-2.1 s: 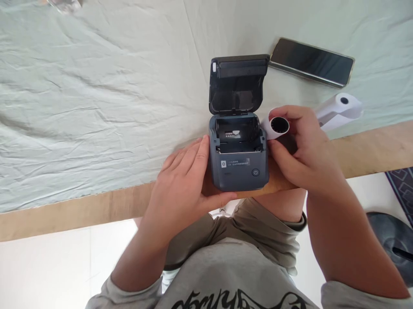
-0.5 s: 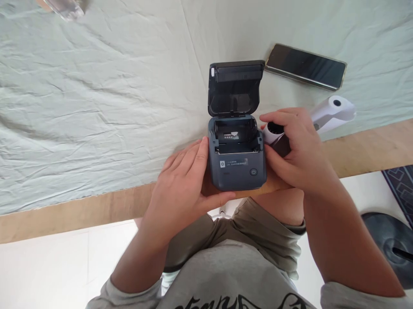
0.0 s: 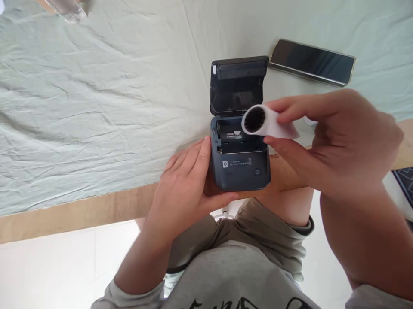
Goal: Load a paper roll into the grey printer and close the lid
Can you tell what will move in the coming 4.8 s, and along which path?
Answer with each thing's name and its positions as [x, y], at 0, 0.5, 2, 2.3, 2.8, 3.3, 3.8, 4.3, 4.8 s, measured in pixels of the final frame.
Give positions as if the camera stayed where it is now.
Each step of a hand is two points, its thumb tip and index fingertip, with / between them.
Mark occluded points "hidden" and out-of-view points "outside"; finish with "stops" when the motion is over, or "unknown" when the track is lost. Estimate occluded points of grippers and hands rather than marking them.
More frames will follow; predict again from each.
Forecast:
thin paper roll with wide black core: [268, 122] [239, 139] [244, 162] [244, 162] [244, 162] [244, 162] [244, 162] [240, 141] [309, 86]
left hand: [241, 190]/[211, 136] [239, 192]/[218, 129] [234, 187]/[224, 148] [242, 190]/[215, 135] [245, 193]/[215, 136] [243, 193]/[220, 138] [246, 190]/[214, 140] [242, 188]/[216, 140] [244, 187]/[214, 143]
right hand: [260, 134]/[255, 126] [246, 143]/[252, 153] [240, 141]/[233, 123] [248, 138]/[240, 118] [251, 133]/[248, 117] [248, 135]/[245, 117] [248, 138]/[252, 104] [241, 135]/[244, 132] [279, 101]/[269, 85]

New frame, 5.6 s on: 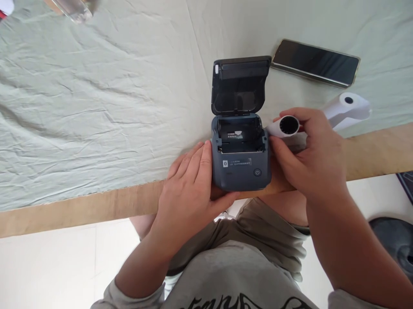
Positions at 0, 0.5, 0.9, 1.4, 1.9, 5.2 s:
thick paper roll with narrow core: [344, 109] [336, 111] [332, 112] [331, 112] [327, 116] [295, 105]
left hand: [239, 185]/[214, 140] [242, 187]/[212, 143] [238, 184]/[214, 140] [236, 185]/[212, 140] [222, 194]/[217, 143] [226, 189]/[230, 142]

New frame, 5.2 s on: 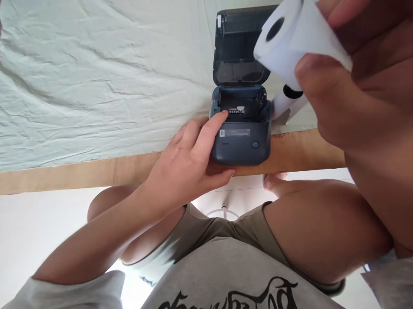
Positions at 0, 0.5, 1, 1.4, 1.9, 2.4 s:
thick paper roll with narrow core: [300, 41] [278, 72] [259, 98] [237, 91] [240, 82] [217, 132]
left hand: [222, 166]/[229, 114] [214, 155]/[228, 124] [212, 158]/[227, 134] [218, 157]/[231, 133] [229, 172]/[228, 126] [226, 151]/[219, 96]

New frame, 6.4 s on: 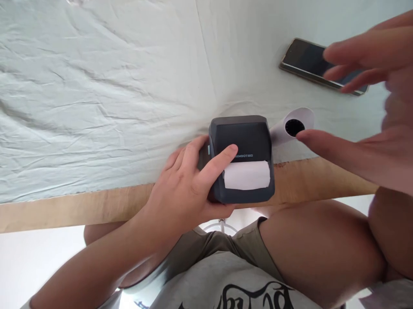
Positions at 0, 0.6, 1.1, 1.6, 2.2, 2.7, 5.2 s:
thin paper roll with wide black core: [290, 130] [291, 124] [307, 88] [299, 82] stops
thick paper roll with narrow core: [247, 174] [247, 174] [247, 174] [247, 174] [247, 174] [247, 174] [318, 97]
left hand: [226, 193]/[233, 148] [229, 193]/[232, 147] [230, 193]/[232, 148] [230, 194]/[232, 149] [230, 191]/[231, 152] [242, 199]/[219, 141] [234, 197]/[214, 145]
right hand: [289, 128]/[295, 64] [267, 135]/[273, 125] [293, 100]/[289, 72] [287, 140]/[271, 112] [265, 167]/[243, 115] [266, 156]/[247, 114] [285, 113]/[288, 108]

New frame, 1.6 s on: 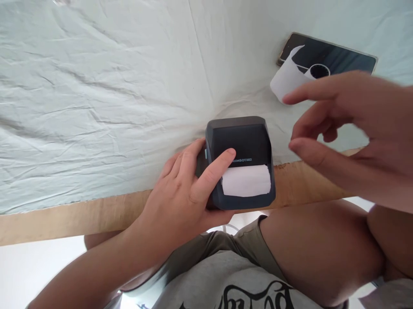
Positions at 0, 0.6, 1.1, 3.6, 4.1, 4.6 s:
thick paper roll with narrow core: [246, 179] [246, 179] [246, 179] [323, 97] [341, 88] [357, 79]
left hand: [230, 197]/[231, 152] [230, 195]/[230, 155] [243, 203]/[217, 144] [235, 202]/[212, 148] [233, 199]/[209, 148] [232, 199]/[214, 146]
right hand: [289, 143]/[271, 112] [266, 170]/[241, 117] [267, 158]/[245, 114] [285, 114]/[288, 108] unknown

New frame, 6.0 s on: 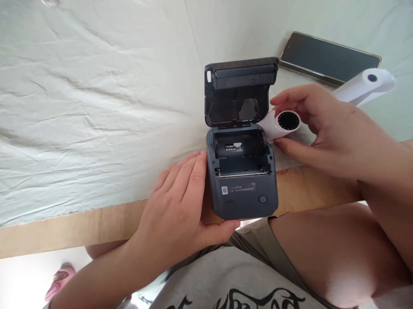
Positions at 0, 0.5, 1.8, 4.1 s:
thin paper roll with wide black core: [280, 124] [283, 126] [299, 113] [246, 188]
left hand: [233, 207]/[213, 155] [233, 204]/[213, 155] [236, 207]/[212, 155] [229, 211]/[238, 186]
right hand: [272, 139]/[262, 110] [273, 139]/[263, 122] [292, 130]/[290, 104] [267, 134]/[277, 115]

